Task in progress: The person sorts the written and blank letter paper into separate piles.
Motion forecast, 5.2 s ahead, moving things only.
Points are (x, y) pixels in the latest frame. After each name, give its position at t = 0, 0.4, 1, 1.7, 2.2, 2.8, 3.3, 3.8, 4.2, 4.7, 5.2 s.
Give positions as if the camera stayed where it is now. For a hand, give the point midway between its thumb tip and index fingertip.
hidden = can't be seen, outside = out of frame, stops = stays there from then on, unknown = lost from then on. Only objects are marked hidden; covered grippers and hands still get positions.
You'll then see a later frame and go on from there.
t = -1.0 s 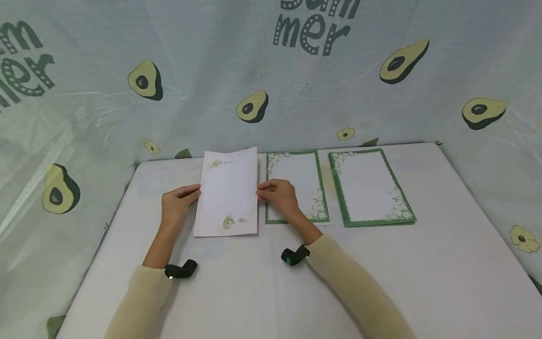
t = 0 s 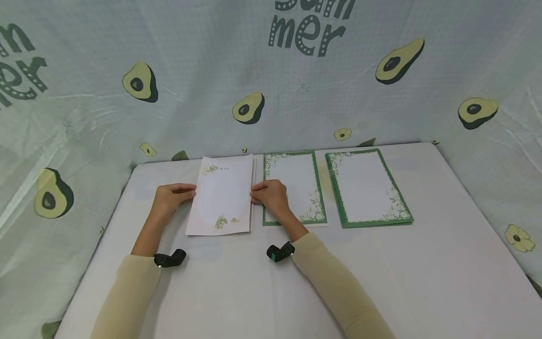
green-bordered letter paper: (295, 187) (295, 187) (295, 187) (295, 187) (295, 187) (295, 187) (295, 193) (296, 199) (295, 203) (298, 203) (305, 202)
left hand: (192, 189) (191, 191) (188, 190) (227, 184) (254, 183) (260, 181) stops
right hand: (247, 192) (247, 193) (249, 187) (298, 179) (324, 179) (319, 181) (318, 181) (315, 178) (316, 179) (317, 180) (320, 178)

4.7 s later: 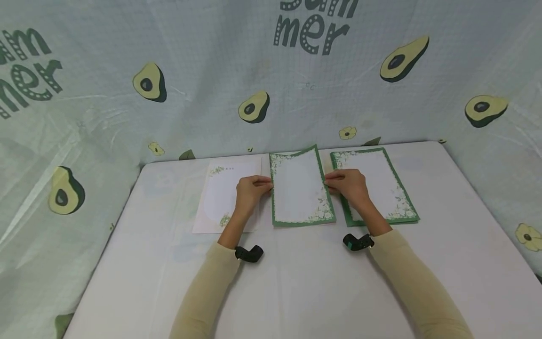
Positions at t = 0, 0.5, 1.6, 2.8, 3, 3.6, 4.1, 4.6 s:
green-bordered letter paper: (300, 186) (300, 184) (303, 183) (314, 179) (317, 177) (323, 176) (332, 176) (345, 177)
left hand: (269, 182) (268, 182) (270, 181) (280, 176) (282, 176) (289, 174) (299, 172) (313, 173)
right hand: (322, 179) (325, 177) (326, 176) (341, 174) (343, 173) (349, 172) (358, 171) (371, 171)

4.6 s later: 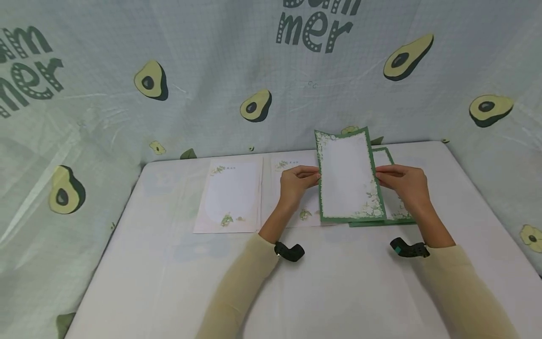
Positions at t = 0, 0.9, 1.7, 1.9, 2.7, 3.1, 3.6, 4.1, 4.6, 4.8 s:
green-bordered letter paper: (348, 177) (368, 175) (379, 175) (380, 176) (374, 181) stops
left hand: (315, 172) (331, 174) (342, 176) (343, 177) (340, 177) (341, 180) (341, 182) (334, 182) (300, 180) (281, 179)
right hand: (374, 171) (398, 170) (408, 170) (409, 171) (401, 174) (400, 175) (399, 179) (401, 177) (380, 180) (361, 180)

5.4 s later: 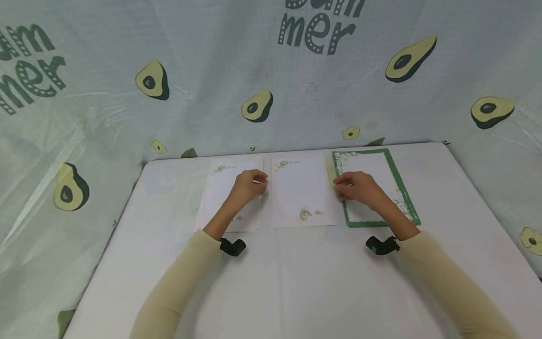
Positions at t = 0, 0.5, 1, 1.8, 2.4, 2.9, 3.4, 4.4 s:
pale pink floral letter paper: (302, 188) (302, 188) (302, 189) (303, 187) (301, 181) (303, 180) (299, 179) (290, 176)
left hand: (263, 181) (265, 181) (267, 181) (273, 178) (268, 175) (268, 173) (265, 172) (256, 169)
right hand: (332, 185) (328, 180) (325, 179) (326, 174) (325, 173) (328, 166) (324, 166) (315, 166)

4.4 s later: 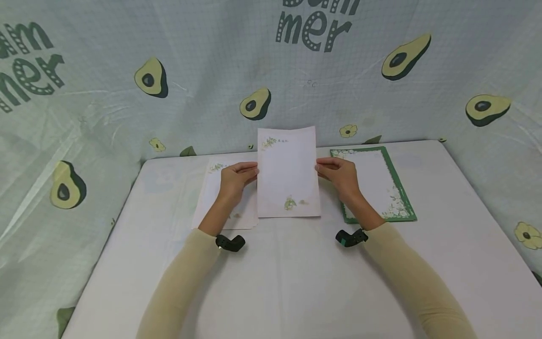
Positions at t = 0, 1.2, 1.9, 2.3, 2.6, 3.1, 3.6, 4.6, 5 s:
pale pink floral letter paper: (288, 172) (269, 172) (264, 172) (259, 173) (251, 174) (239, 175) (228, 178) (222, 181) (222, 183)
left hand: (254, 167) (236, 169) (230, 169) (223, 169) (216, 170) (204, 171) (194, 172) (190, 175) (191, 176)
right hand: (313, 164) (296, 166) (291, 168) (286, 169) (279, 169) (267, 172) (257, 176) (248, 178) (248, 179)

